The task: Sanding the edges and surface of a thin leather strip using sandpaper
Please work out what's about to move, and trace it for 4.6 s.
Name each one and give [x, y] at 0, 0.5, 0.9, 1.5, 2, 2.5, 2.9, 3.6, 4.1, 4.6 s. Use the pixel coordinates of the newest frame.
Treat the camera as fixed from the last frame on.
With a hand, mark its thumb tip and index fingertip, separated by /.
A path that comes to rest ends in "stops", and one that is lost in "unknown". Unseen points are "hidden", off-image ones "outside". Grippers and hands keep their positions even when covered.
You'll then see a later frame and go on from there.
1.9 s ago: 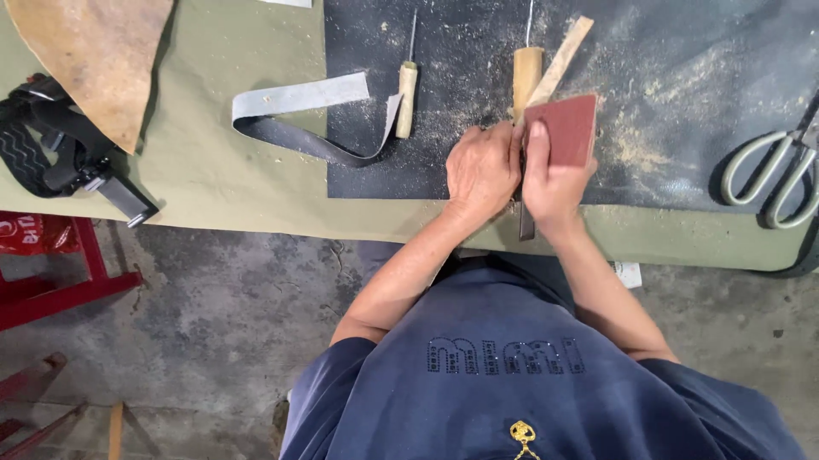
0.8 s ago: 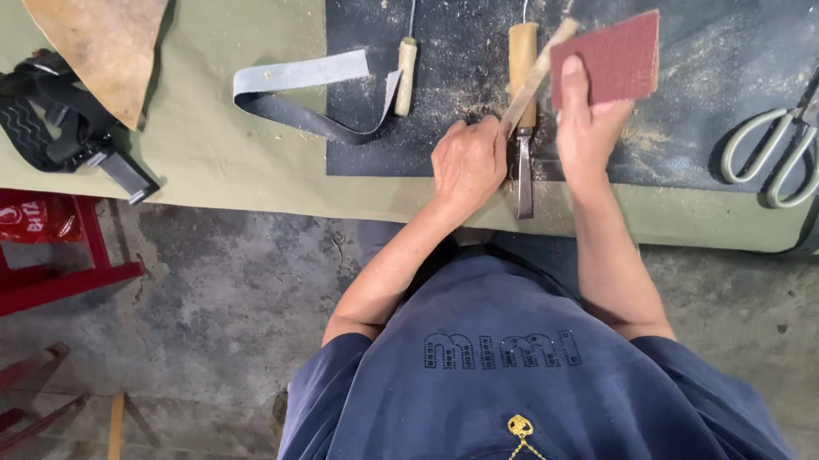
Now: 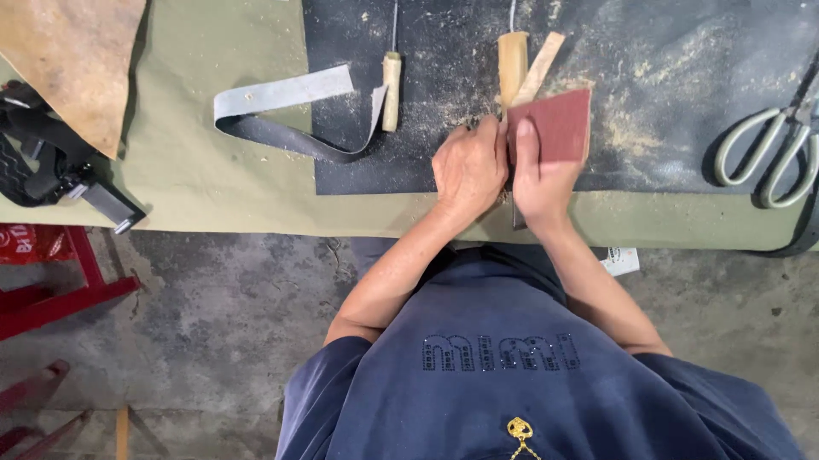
red sandpaper: [553, 126] [562, 84] [555, 81] [540, 136] [551, 92] [568, 72] [560, 83] [549, 74] [561, 56] [643, 41]
thin tan leather strip: [527, 89] [512, 117] [508, 119] [524, 89] [507, 108] [513, 108] [510, 115] [505, 112] [510, 116] [525, 99]
right hand: [527, 124]/[533, 116] [534, 85]/[530, 93] [528, 84]/[525, 93] [515, 143]/[524, 128] [525, 96]/[529, 97] [536, 71]/[535, 73] [530, 84]/[528, 82] [520, 84]/[520, 81] [528, 63]/[526, 86] [606, 40]/[606, 50]

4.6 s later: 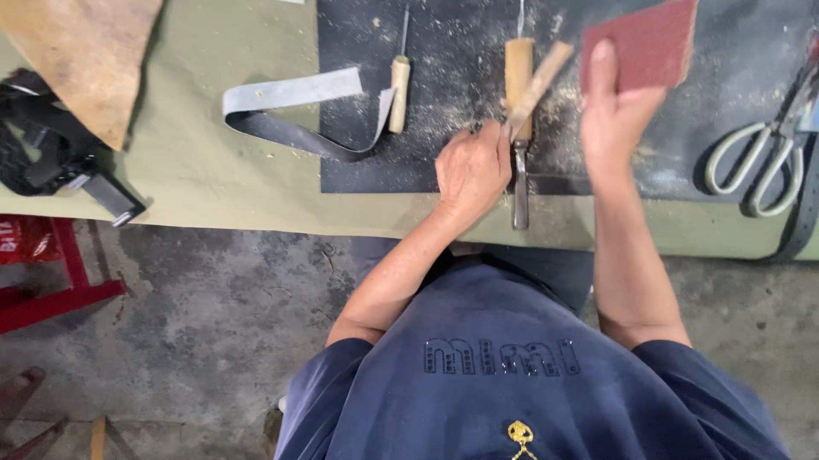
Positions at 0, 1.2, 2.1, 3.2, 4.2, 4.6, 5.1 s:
red sandpaper: [639, 47] [570, 112] [606, 68] [563, 69] [580, 94] [580, 102] [557, 115]
thin tan leather strip: [527, 102] [521, 112] [521, 109] [511, 122] [516, 107] [521, 108] [527, 93]
right hand: [604, 45]/[604, 55] [548, 96]/[549, 93] [574, 68]/[575, 60] [536, 71]/[532, 84] [552, 91]/[559, 83] [551, 71]/[564, 51] [528, 121]/[538, 102]

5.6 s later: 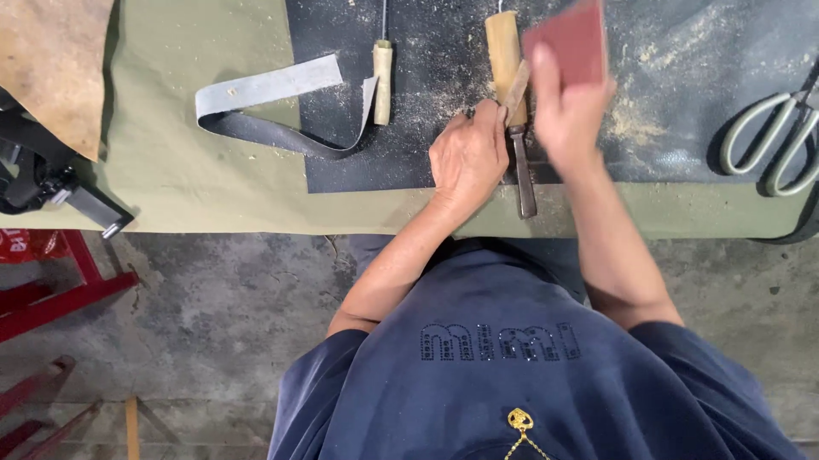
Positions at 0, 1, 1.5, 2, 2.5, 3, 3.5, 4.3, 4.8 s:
red sandpaper: [567, 45] [560, 57] [572, 80] [553, 94] [549, 69] [554, 41] [561, 32] [551, 52] [579, 33]
thin tan leather strip: [514, 92] [508, 99] [512, 100] [506, 107] [504, 97] [511, 93] [517, 93] [511, 104] [519, 93]
right hand: [538, 51]/[534, 64] [524, 61]/[540, 39] [538, 83]/[562, 52] [525, 97]/[527, 84] [522, 78]/[526, 61] [521, 47]/[520, 81] [528, 37]/[542, 33] [523, 60]/[532, 81] [548, 34]/[551, 34]

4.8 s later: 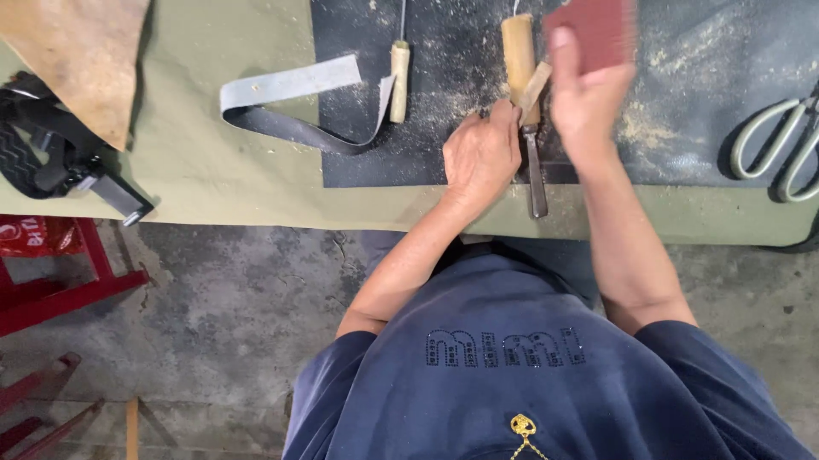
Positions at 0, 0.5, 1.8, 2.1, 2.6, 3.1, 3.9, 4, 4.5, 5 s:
red sandpaper: [591, 32] [596, 28] [607, 32] [561, 84] [570, 76] [618, 39] [668, 45] [686, 42] [737, 31] [632, 57]
thin tan leather strip: [531, 92] [532, 88] [533, 92] [517, 103] [517, 104] [530, 93] [494, 144] [475, 152] [474, 132] [499, 124]
left hand: [512, 117]/[503, 120] [514, 114]/[503, 122] [514, 117]/[503, 127] [514, 119]/[505, 121] [506, 116]/[508, 120] [514, 115]/[497, 127] [477, 158]/[470, 171] [458, 161]/[449, 172] [424, 164]/[422, 169] [457, 157]/[455, 155]
right hand: [561, 33]/[563, 33] [558, 27]/[575, 9] [578, 27]/[590, 13] [531, 91]/[532, 93] [540, 86]/[555, 61] [582, 47]/[612, 20] [630, 43]/[641, 27] [652, 41]/[665, 19] [708, 33]/[713, 4] [601, 67]/[589, 34]

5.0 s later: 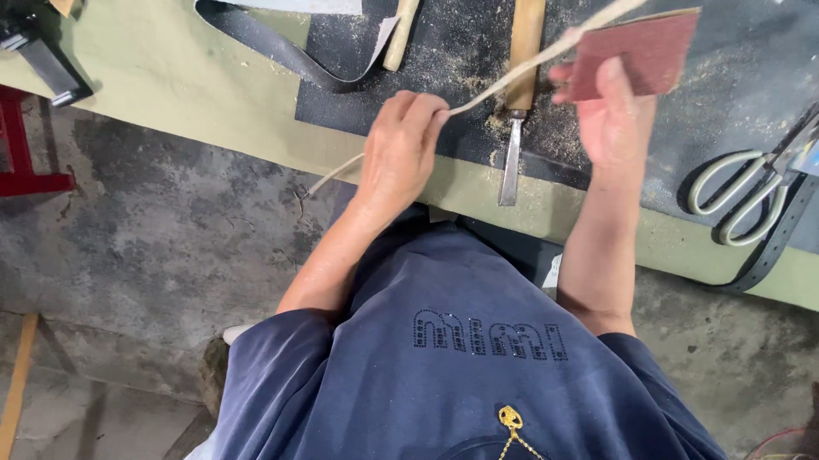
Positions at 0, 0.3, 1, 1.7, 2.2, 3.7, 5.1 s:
red sandpaper: [633, 56] [602, 59] [658, 59] [703, 55] [576, 79] [617, 64] [563, 80]
thin tan leather strip: [493, 89] [497, 92] [571, 78] [580, 67] [649, 55] [548, 63] [623, 36]
left hand: [442, 113]/[441, 112] [462, 115]/[463, 114] [470, 124]/[475, 129] [398, 99]/[405, 109] [487, 103]/[489, 121] [466, 97]/[465, 112] [496, 95]/[500, 110]
right hand: [604, 58]/[600, 23] [567, 70]/[567, 49] [622, 55]/[636, 34] [688, 55]/[674, 21] [532, 86]/[558, 53] [573, 62]/[574, 37] [521, 95]/[537, 75]

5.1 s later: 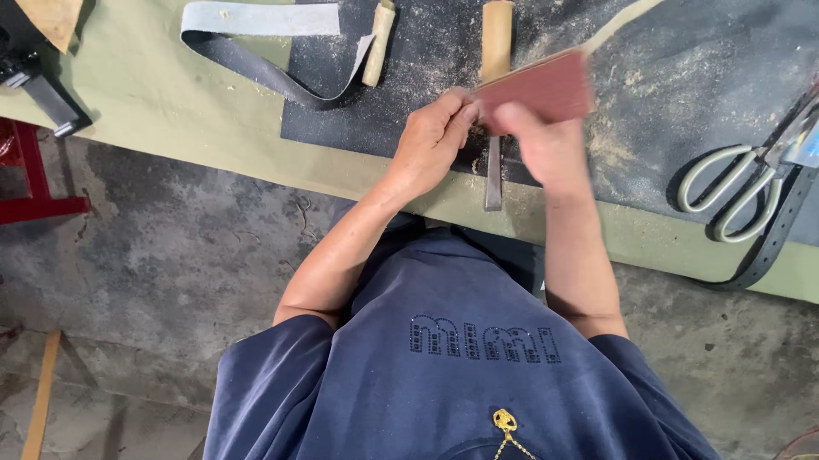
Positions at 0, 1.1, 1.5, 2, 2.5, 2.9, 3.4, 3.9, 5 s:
red sandpaper: [535, 91] [575, 75] [622, 65] [625, 63] [558, 83] [587, 69] [531, 99] [552, 85] [587, 67]
thin tan leather strip: [589, 46] [509, 94] [544, 77] [548, 77] [626, 41] [519, 95] [575, 49] [489, 110] [520, 86]
left hand: [470, 109]/[475, 123] [466, 111]/[466, 128] [458, 117]/[459, 135] [453, 127]/[443, 114] [475, 121]/[469, 150] [474, 125]/[468, 154] [472, 119]/[474, 146] [463, 123]/[470, 145] [459, 128]/[460, 153]
right hand: [495, 107]/[510, 87] [538, 78]/[554, 59] [582, 64]/[611, 40] [594, 57]/[613, 35] [526, 93]/[541, 66] [555, 74]/[577, 41] [493, 118]/[494, 96] [512, 95]/[515, 83] [548, 74]/[565, 40]

